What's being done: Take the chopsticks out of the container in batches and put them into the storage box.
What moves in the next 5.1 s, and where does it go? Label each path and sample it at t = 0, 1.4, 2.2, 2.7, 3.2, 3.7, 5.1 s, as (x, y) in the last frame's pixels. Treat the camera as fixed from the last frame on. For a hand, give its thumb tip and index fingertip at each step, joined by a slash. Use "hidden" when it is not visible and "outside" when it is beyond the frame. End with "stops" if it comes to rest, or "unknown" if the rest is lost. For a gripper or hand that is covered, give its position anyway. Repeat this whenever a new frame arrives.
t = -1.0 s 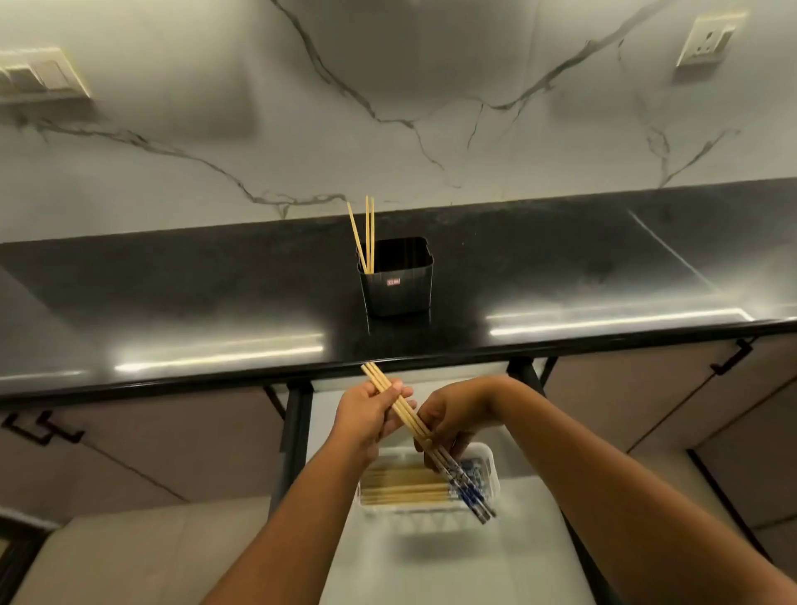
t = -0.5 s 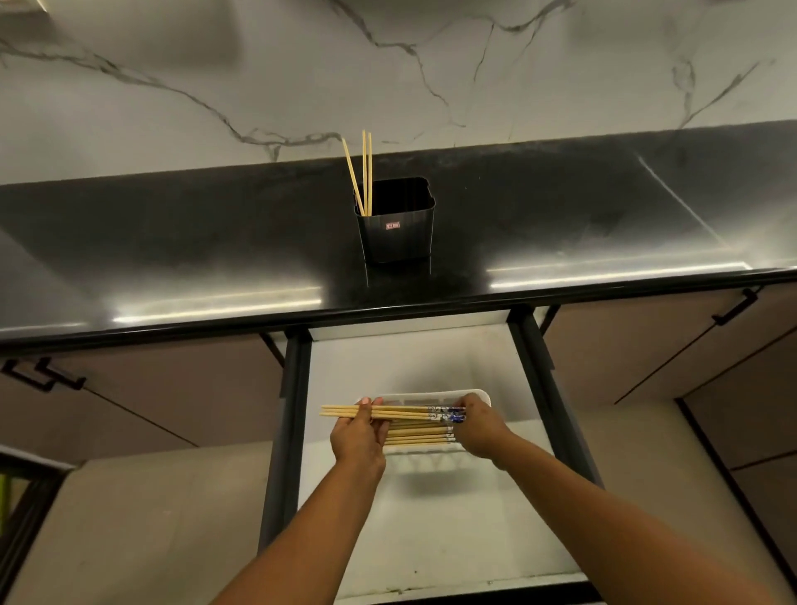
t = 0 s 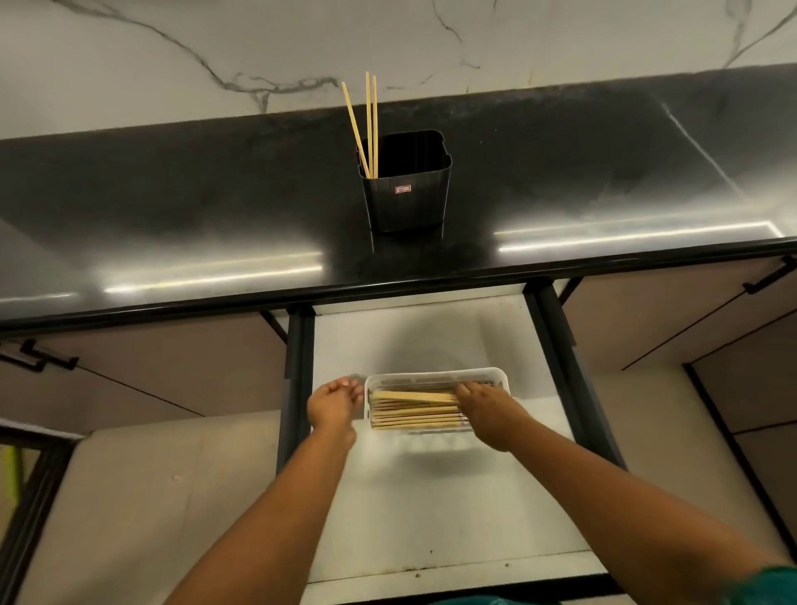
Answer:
bunch of wooden chopsticks with blue patterned ends: (370, 150) (370, 150) (359, 149) (368, 113) (423, 231) (396, 393) hidden
left hand: (346, 385)/(353, 381) (368, 180)/(369, 177) (341, 165)/(327, 141) (380, 195)/(369, 170) (420, 209)/(430, 209) (407, 384)/(406, 380) (382, 409)/(380, 381)
right hand: (465, 413)/(456, 394) (388, 169)/(386, 161) (363, 173)/(365, 176) (372, 132)/(373, 132) (426, 255)/(410, 253) (447, 408)/(447, 392) (479, 396)/(474, 385)

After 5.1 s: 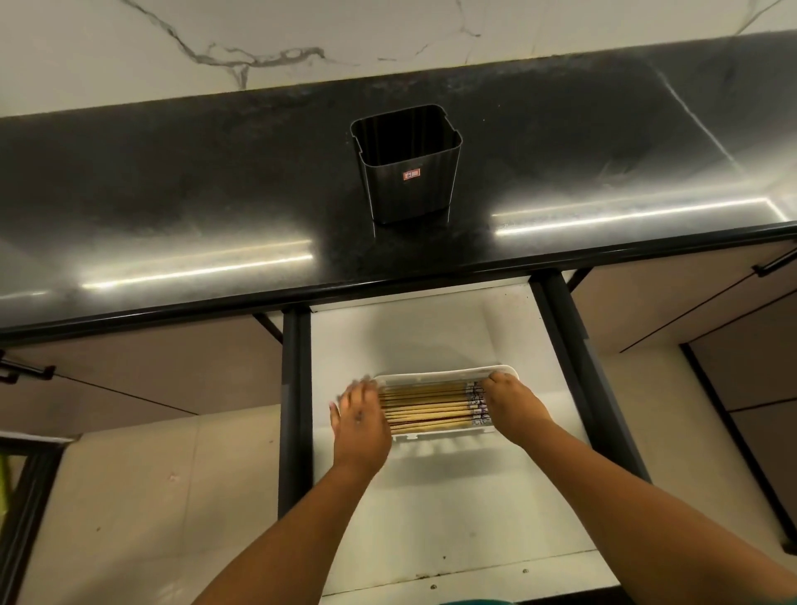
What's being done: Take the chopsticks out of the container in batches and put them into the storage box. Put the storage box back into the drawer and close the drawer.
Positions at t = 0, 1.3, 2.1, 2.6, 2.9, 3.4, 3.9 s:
white plastic storage box: (438, 405) (447, 428) (447, 428) (447, 428) (447, 428) hidden hidden
white-lined drawer with black handle: (442, 443) (442, 443) (456, 455) (444, 395) (431, 335) (424, 315) (422, 310)
left hand: (387, 413)/(384, 383) (376, 447)/(349, 426) outside (404, 590)/(360, 527) (376, 466)/(345, 409) (391, 343)/(353, 323) (373, 343)/(367, 341)
right hand: (488, 394)/(482, 382) (532, 423)/(528, 403) outside/(586, 599) (524, 563)/(554, 495) (495, 446)/(516, 382) unknown

